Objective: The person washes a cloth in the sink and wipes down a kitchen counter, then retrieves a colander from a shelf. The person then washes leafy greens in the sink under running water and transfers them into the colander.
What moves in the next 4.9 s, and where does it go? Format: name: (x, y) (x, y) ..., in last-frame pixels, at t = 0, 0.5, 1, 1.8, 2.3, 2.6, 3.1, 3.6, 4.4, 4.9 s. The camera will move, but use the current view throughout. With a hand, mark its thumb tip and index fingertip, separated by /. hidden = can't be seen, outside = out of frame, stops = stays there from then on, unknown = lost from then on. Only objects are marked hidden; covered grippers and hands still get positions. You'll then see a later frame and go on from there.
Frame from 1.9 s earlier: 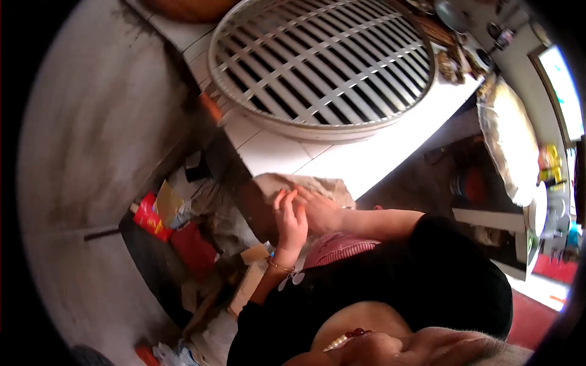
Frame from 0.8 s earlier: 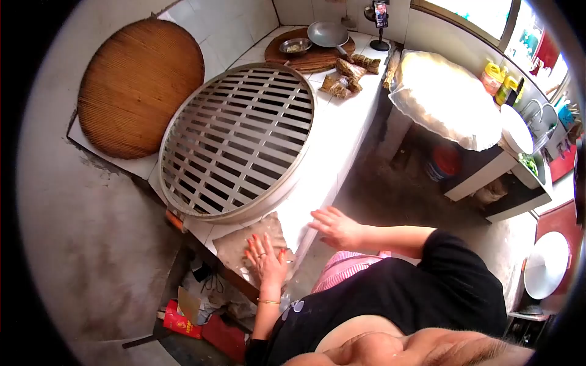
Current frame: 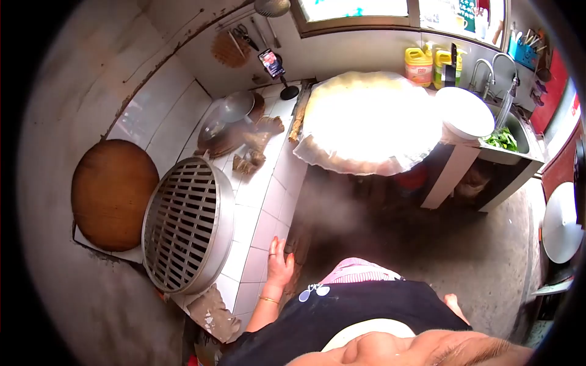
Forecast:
left hand: (291, 255)/(282, 240) (346, 191)/(349, 176) (386, 154)/(392, 144) (499, 158)/(504, 151) (505, 144)/(508, 139) (503, 137)/(504, 132) (498, 137)/(495, 133) stops
right hand: (445, 297)/(442, 301) (438, 302)/(436, 302) (446, 285)/(446, 283) (513, 261)/(512, 258) (536, 157)/(534, 154) (525, 106)/(522, 96) (514, 93)/(511, 90) (515, 89)/(507, 82) (502, 142)/(497, 139) (503, 140)/(497, 138)

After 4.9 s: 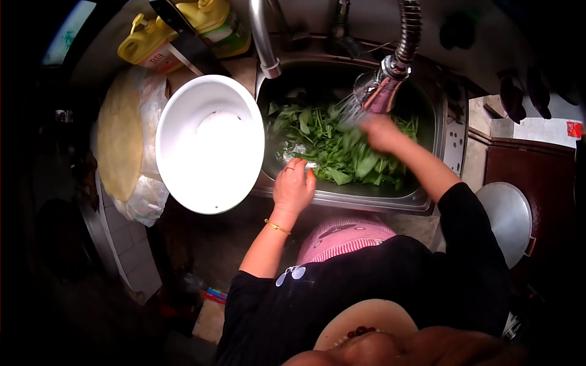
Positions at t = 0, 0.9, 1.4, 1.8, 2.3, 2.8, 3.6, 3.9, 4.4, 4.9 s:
left hand: (310, 172)/(305, 163) (317, 138)/(304, 110) (318, 132)/(316, 126) (301, 135)/(291, 118) (295, 121)/(297, 119) (283, 122)/(279, 121) (282, 120)/(290, 118) (282, 120)/(290, 119) (283, 118)/(289, 117) (290, 118)/(277, 111)
right hand: (372, 140)/(360, 129) (350, 134)/(351, 113) (347, 142)/(338, 133) (375, 124)/(378, 91) (334, 157)/(323, 143) (339, 139)/(329, 121) (332, 131)/(325, 110) (325, 137)/(308, 120) (322, 131)/(320, 111) (332, 141)/(330, 120)

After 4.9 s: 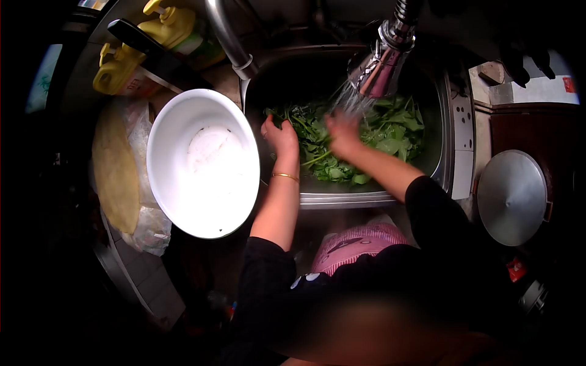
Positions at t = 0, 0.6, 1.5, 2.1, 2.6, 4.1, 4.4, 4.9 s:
left hand: (284, 120)/(269, 116) (300, 118)/(288, 108) (310, 118)/(303, 106) (324, 124)/(320, 114) (306, 133)/(305, 118) (321, 140)/(312, 141) (323, 126)/(314, 127) (325, 124)/(318, 113)
right hand: (333, 137)/(327, 115) (321, 157)/(304, 137) (347, 124)/(332, 104) (349, 171)/(331, 158) (368, 149)/(342, 154) (357, 178)/(341, 171) (343, 131)/(344, 115) (333, 151)/(320, 135)

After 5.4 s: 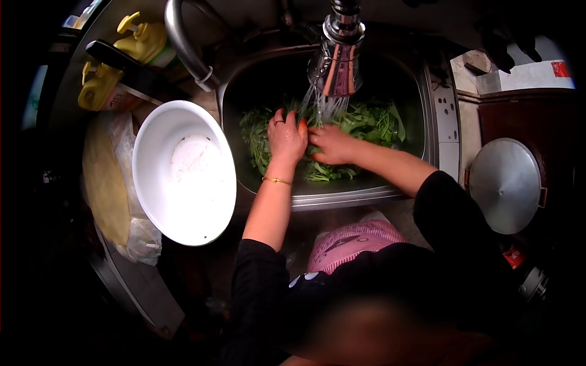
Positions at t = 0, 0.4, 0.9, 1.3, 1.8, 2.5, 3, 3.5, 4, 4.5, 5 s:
small leafy sprig: hidden hidden hidden hidden (382, 94) (382, 122) (442, 72) stops
left hand: (302, 123)/(293, 111) (304, 123)/(294, 109) (305, 123)/(296, 108) (307, 125)/(300, 111) (325, 136)/(326, 128) (372, 139)/(373, 141) (358, 143)/(357, 140) (330, 149)/(328, 139) (319, 157)/(312, 146) (319, 152)/(312, 140) (313, 148)/(305, 133)
right hand: (317, 157)/(304, 138) (319, 151)/(305, 134) (357, 115)/(353, 99) (378, 109)/(371, 97) (386, 93)/(387, 87) (404, 116)/(399, 112) (458, 64)/(457, 60) (351, 120)/(356, 102) (321, 140)/(304, 123) (341, 137)/(332, 119) (379, 111)/(370, 88)

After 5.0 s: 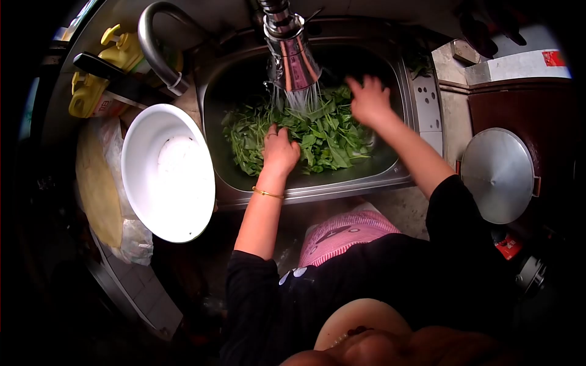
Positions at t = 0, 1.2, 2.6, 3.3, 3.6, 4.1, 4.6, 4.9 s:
pile of leafy greens: (299, 135) (295, 138) (300, 146) (298, 148) (293, 142) (296, 142) (295, 142) (300, 137)
left hand: (292, 143)/(284, 129) (274, 128)/(273, 121) (291, 132)/(282, 119) (289, 130)/(278, 120) (295, 125)/(289, 112) (252, 119)/(248, 114) (246, 121)/(248, 119) (241, 129)/(241, 126)
right hand: (357, 104)/(347, 81) (306, 176)/(288, 166) (342, 118)/(337, 97) (335, 134)/(325, 118) (327, 143)/(318, 130) (319, 120)/(305, 104) (297, 133)/(297, 117) (306, 122)/(294, 103)

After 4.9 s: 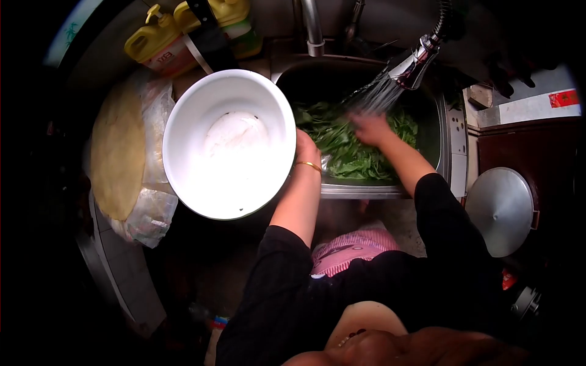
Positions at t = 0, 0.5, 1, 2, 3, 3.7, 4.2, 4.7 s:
pile of leafy greens: (353, 144) (356, 142) (365, 144) (349, 136) hidden hidden hidden hidden
left hand: (289, 129)/(289, 126) (308, 122)/(299, 121) (354, 154)/(342, 149) (365, 224)/(357, 213) (414, 320)/(415, 319) (403, 332)/(403, 330) outside (390, 364)/(391, 362)
right hand: (358, 133)/(349, 114) (370, 147)/(358, 127) (397, 154)/(386, 143) (358, 156)/(342, 142) (288, 286)/(290, 285) (260, 341)/(263, 339) outside outside

